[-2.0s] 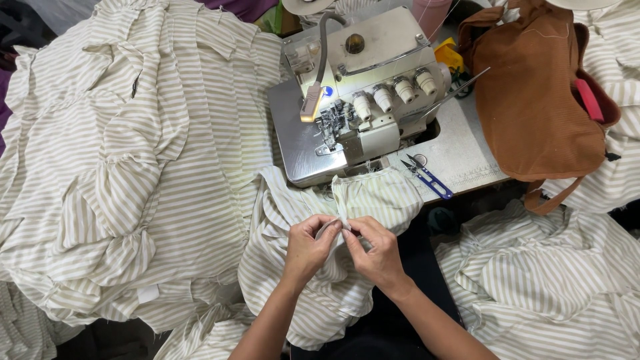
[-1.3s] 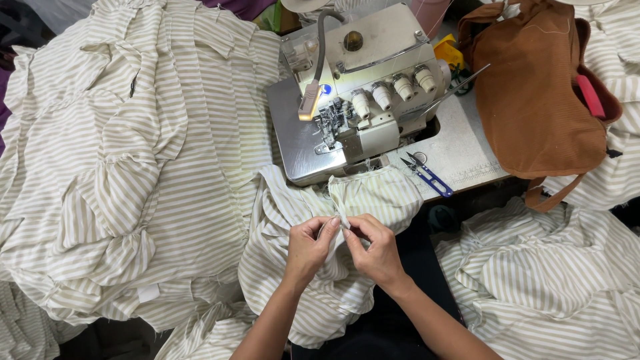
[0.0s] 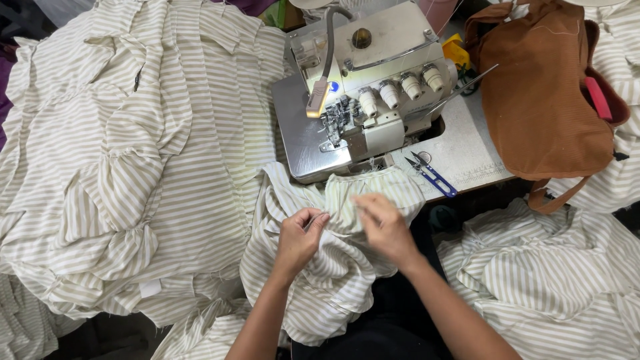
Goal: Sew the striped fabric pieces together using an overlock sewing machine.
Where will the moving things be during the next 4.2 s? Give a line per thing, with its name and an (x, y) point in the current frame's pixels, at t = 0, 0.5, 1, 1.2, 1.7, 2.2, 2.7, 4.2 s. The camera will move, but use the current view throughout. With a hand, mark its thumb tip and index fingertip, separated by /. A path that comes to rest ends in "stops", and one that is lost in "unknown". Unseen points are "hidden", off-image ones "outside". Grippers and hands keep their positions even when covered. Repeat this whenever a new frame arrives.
left hand: (329, 213)/(330, 219) (316, 212)/(313, 219) (313, 202)/(314, 209) (316, 204)/(317, 212) (319, 203)/(326, 210) (331, 217)/(333, 209) (333, 214)/(338, 211) (306, 253)/(305, 244)
right hand: (361, 216)/(351, 201) (414, 175)/(397, 173) (338, 225)/(337, 226) (334, 222)/(328, 219) (330, 221)/(325, 213) (337, 213)/(332, 213) (336, 214)/(335, 215) (326, 224)/(326, 219)

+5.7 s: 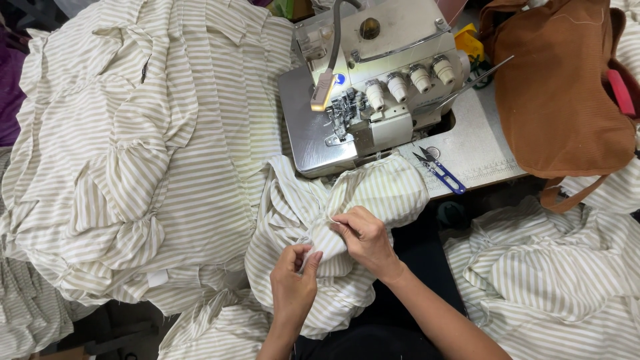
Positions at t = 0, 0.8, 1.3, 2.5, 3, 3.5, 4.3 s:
beige and white striped garment: (330, 244) (330, 246) (329, 252) (332, 253) (338, 258) (333, 255) (334, 254)
left hand: (319, 254)/(312, 251) (308, 247)/(308, 248) (313, 248)/(308, 248) (322, 235)/(321, 236) (332, 255)/(316, 241) (316, 243)/(314, 243) (320, 239)/(319, 240)
right hand: (333, 224)/(333, 220) (334, 237)/(337, 227) (336, 213)/(327, 212) (337, 239)/(337, 237) (338, 239)/(352, 243) (353, 233)/(349, 217) (374, 217)/(374, 223)

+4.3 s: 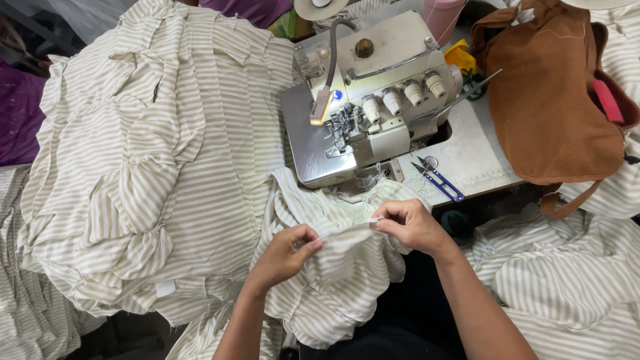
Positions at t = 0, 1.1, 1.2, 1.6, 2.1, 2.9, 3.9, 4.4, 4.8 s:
beige and white striped garment: (335, 260) (291, 265) (281, 261) (316, 231) (323, 231) (320, 219) (322, 213) (316, 215) (297, 208)
left hand: (321, 245)/(321, 247) (249, 197)/(248, 205) (244, 178)/(241, 187) (320, 153)/(312, 142) (316, 161)/(324, 143) (321, 133)/(328, 135) (314, 126)/(324, 127) (318, 120)/(322, 120) (343, 177)/(348, 171)
right hand: (374, 223)/(374, 229) (326, 237)/(330, 245) (316, 232)/(324, 244) (355, 209)/(360, 221) (362, 206)/(365, 218) (357, 191)/(357, 202) (350, 185)/(350, 194) (347, 173)/(344, 182) (347, 176)/(342, 179)

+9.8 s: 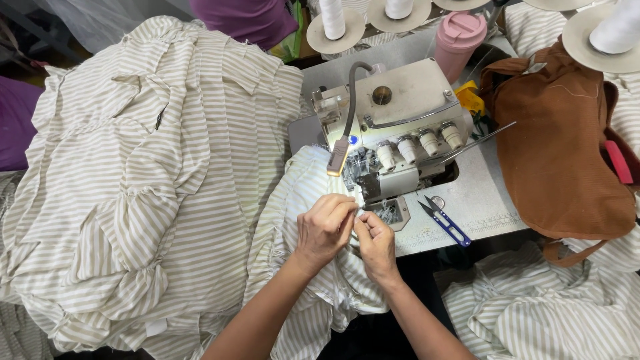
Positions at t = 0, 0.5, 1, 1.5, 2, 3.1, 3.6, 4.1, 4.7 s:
beige and white striped garment: (295, 245) (296, 245) (293, 246) (293, 246) (293, 248) (291, 242) (290, 241) (292, 240) (313, 246)
left hand: (353, 210)/(355, 209) (344, 217)/(344, 207) (337, 223)/(348, 212) (338, 223)/(356, 209) (335, 226)/(357, 204) (337, 227)/(356, 204) (335, 229)/(354, 204) (345, 215)/(351, 205) (322, 189)/(338, 182)
right hand: (355, 219)/(351, 228) (353, 219)/(349, 230) (351, 222)/(348, 229) (352, 224)/(348, 229) (356, 213)/(353, 221) (360, 215)/(358, 227) (356, 216)/(350, 221) (347, 218)/(342, 220) (357, 222)/(355, 214)

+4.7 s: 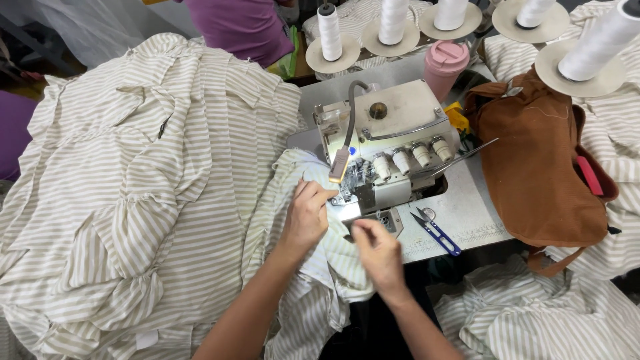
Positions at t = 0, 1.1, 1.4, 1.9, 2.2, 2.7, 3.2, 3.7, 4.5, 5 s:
beige and white striped garment: (312, 255) (319, 259) (305, 272) (315, 268) (316, 265) (327, 275) (334, 296) (345, 293) (324, 317) (314, 305)
blue thread snips: (436, 232) (340, 216) (329, 204) (423, 229) (430, 229) stops
left hand: (321, 200)/(337, 193) (293, 205)/(304, 198) (294, 221)/(309, 211) (280, 200)/(280, 191) (301, 178)/(288, 163) (303, 192)/(308, 171) (323, 242)/(322, 216) (364, 233)/(363, 231) (356, 272)/(362, 282) (368, 295)/(364, 296)
right hand: (355, 231)/(353, 224) (348, 222)/(354, 205) (335, 201)/(341, 199) (420, 231)/(429, 216) (359, 245)/(367, 227) (394, 229)/(393, 222) (420, 232)/(418, 234) (439, 237)/(433, 244) (407, 263)/(416, 271) (403, 273)/(416, 277)

